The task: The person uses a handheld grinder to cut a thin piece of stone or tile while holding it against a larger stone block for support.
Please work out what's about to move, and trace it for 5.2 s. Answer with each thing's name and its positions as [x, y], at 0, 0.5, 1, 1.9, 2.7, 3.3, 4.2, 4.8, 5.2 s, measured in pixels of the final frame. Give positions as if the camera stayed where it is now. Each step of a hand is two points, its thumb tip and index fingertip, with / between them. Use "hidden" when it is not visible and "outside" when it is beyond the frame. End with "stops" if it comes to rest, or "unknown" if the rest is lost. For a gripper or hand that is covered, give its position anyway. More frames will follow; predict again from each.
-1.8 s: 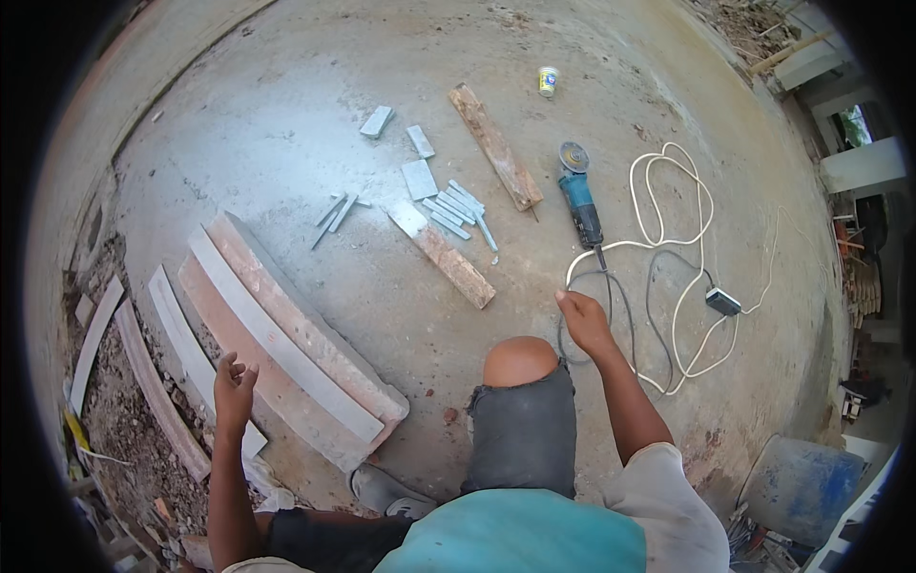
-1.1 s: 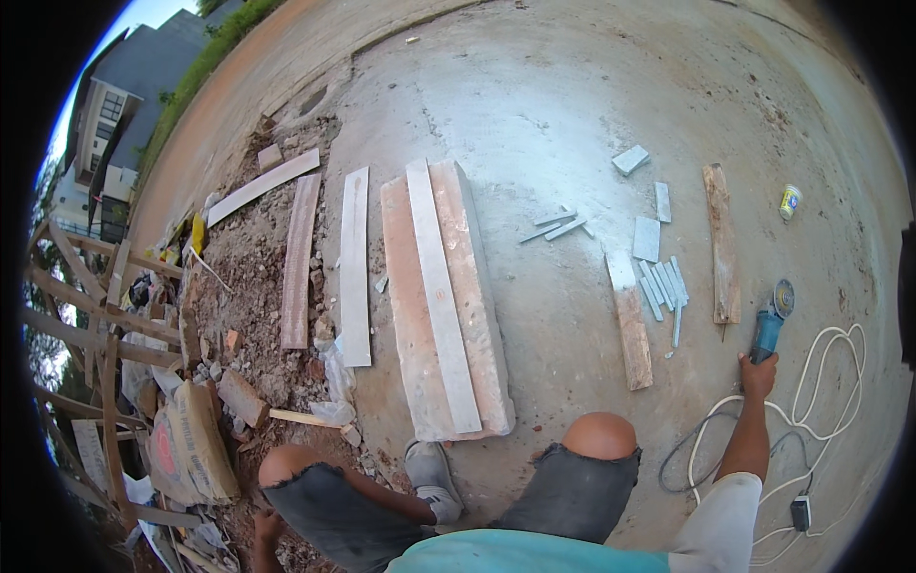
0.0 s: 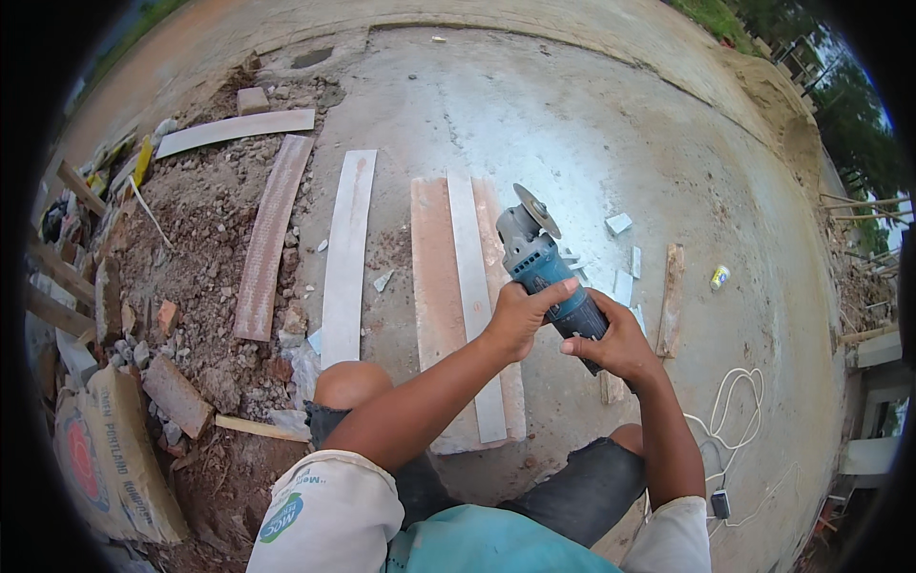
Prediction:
teal angle grinder: [547, 275] [488, 249] [493, 263] [558, 307] [616, 314] [636, 319] [640, 312] [677, 349] [686, 358]
long white tile strip: [474, 302] [474, 302] [474, 302] [474, 302] [474, 302] [474, 302] [474, 302] [476, 309] [468, 320]
left hand: [572, 283]/[564, 278] [503, 239]/[506, 244] [513, 257]/[509, 263] [572, 323]/[548, 306] [565, 349]/[549, 328] [578, 384]/[565, 372] [568, 371]/[552, 359] [492, 335]/[457, 313] [486, 350]/[450, 327]
right hand: [562, 351]/[577, 297] [579, 548]/[578, 548] [554, 567]/[582, 554] [524, 357]/[545, 325] [581, 332]/[592, 319] [604, 324]/[609, 319] [614, 316]/[615, 318] [657, 350]/[656, 351] [662, 361]/[662, 359]

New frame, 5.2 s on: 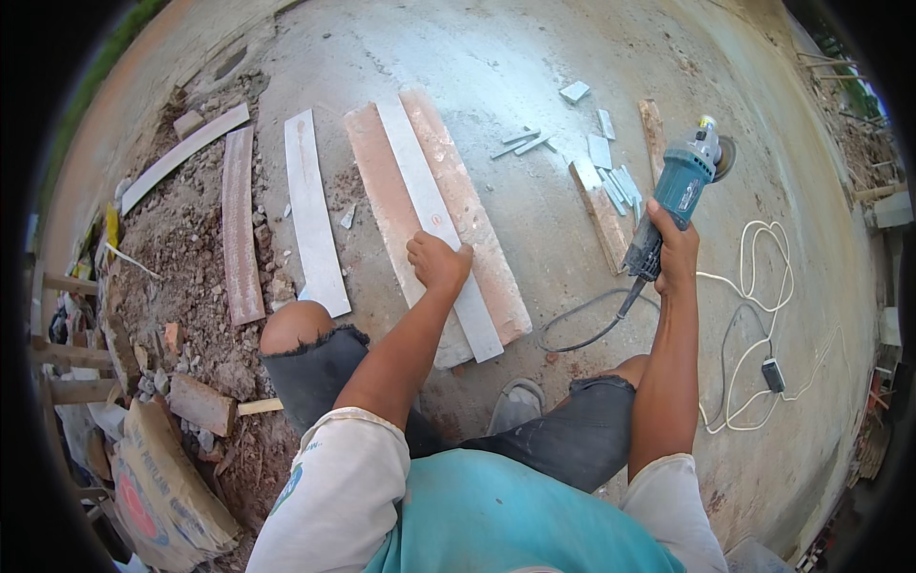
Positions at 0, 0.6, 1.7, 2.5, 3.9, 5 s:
teal angle grinder: [678, 195] [555, 152] [385, 125] stops
left hand: [466, 249]/[422, 238] [436, 240]/[385, 241] [439, 248]/[386, 252] unknown
right hand: [650, 203]/[654, 205] [530, 181]/[544, 174] [367, 149]/[404, 140] [372, 148]/[399, 146] stops

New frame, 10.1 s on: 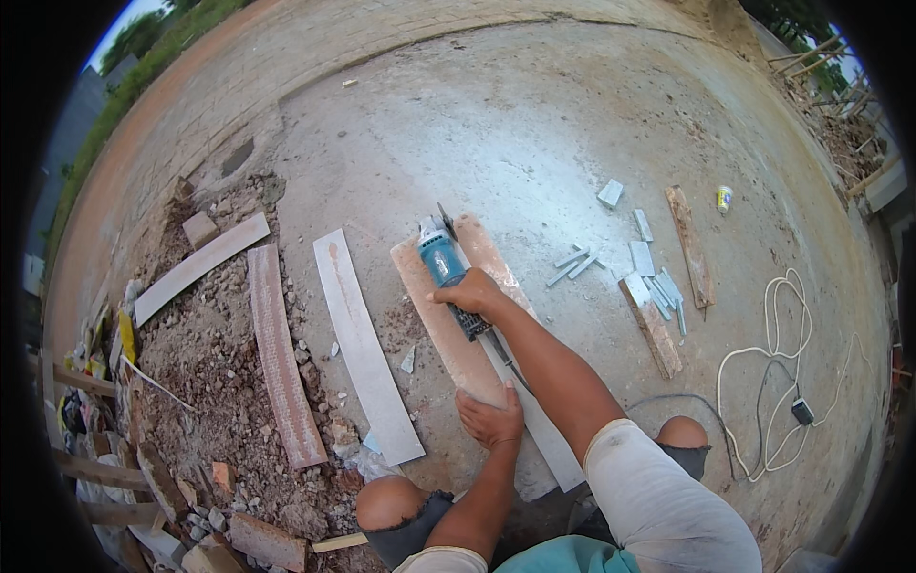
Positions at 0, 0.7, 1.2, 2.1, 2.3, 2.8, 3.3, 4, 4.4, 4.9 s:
left hand: [508, 386]/[454, 391] [504, 388]/[453, 391] [506, 386]/[454, 391] [509, 386]/[455, 390] [513, 384]/[478, 365] unknown

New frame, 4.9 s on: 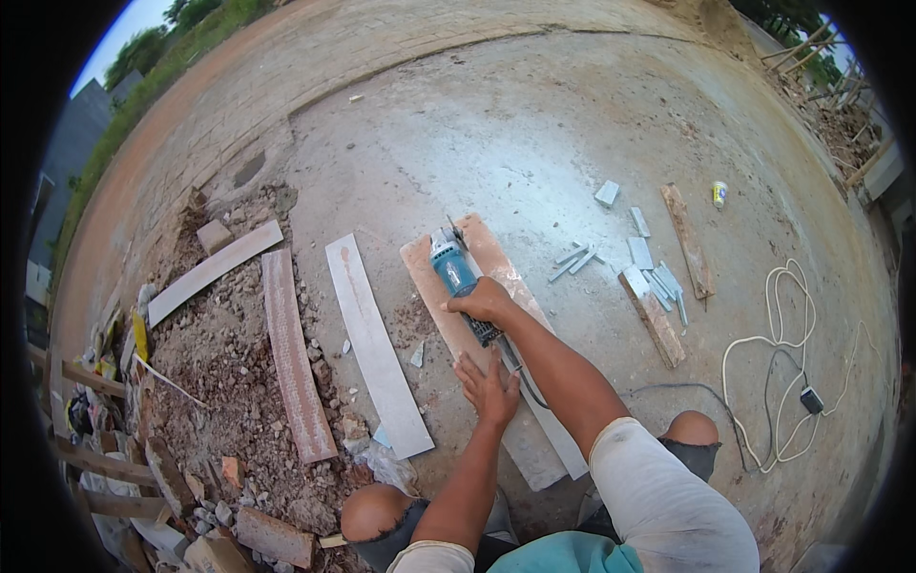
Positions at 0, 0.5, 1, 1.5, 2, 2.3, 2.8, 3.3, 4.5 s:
teal angle grinder: [457, 276] [458, 278] [459, 280] [461, 282] [601, 285] [672, 299] [721, 311] [721, 309] [699, 310]
long white tile strip: [510, 358] [510, 358] [510, 358] [510, 358] [512, 347] [512, 349] [524, 336] [535, 330] [549, 341]
right hand: [448, 309]/[476, 300] [448, 312]/[476, 303] [450, 314]/[479, 304] [451, 313]/[476, 305] [587, 322]/[601, 310] [656, 334]/[664, 325] [705, 340]/[706, 331] [706, 335]/[705, 329] [682, 333]/[683, 326]

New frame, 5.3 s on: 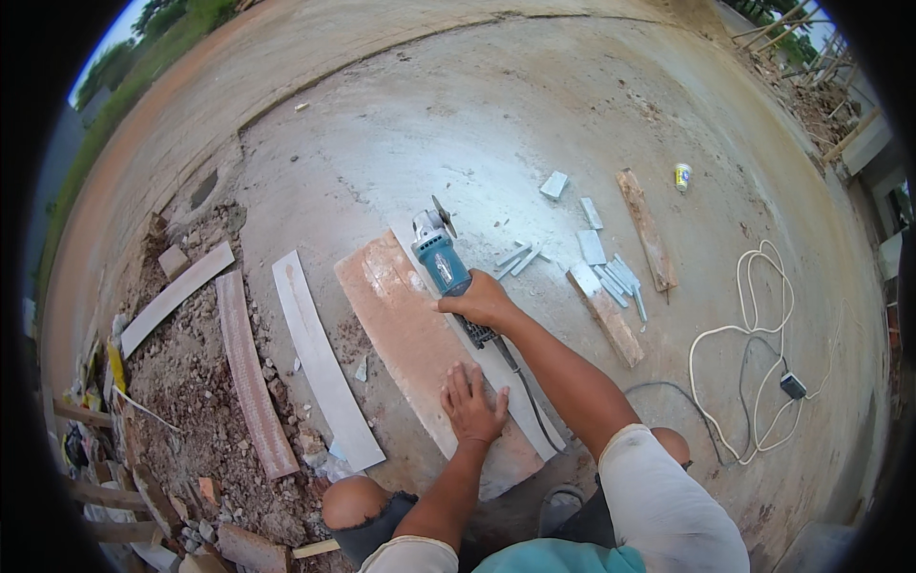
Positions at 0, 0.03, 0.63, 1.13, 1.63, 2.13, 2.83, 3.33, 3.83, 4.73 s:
teal angle grinder: [447, 269] [440, 268] [416, 265] [416, 266] [419, 265] [420, 266] [419, 266] [421, 268] stops
right hand: [438, 307]/[464, 288] [433, 307]/[460, 287] [412, 301]/[439, 282] [407, 300]/[441, 283] [408, 301]/[443, 286] [411, 303]/[444, 287] [411, 304]/[445, 286] [412, 306]/[447, 288] stops

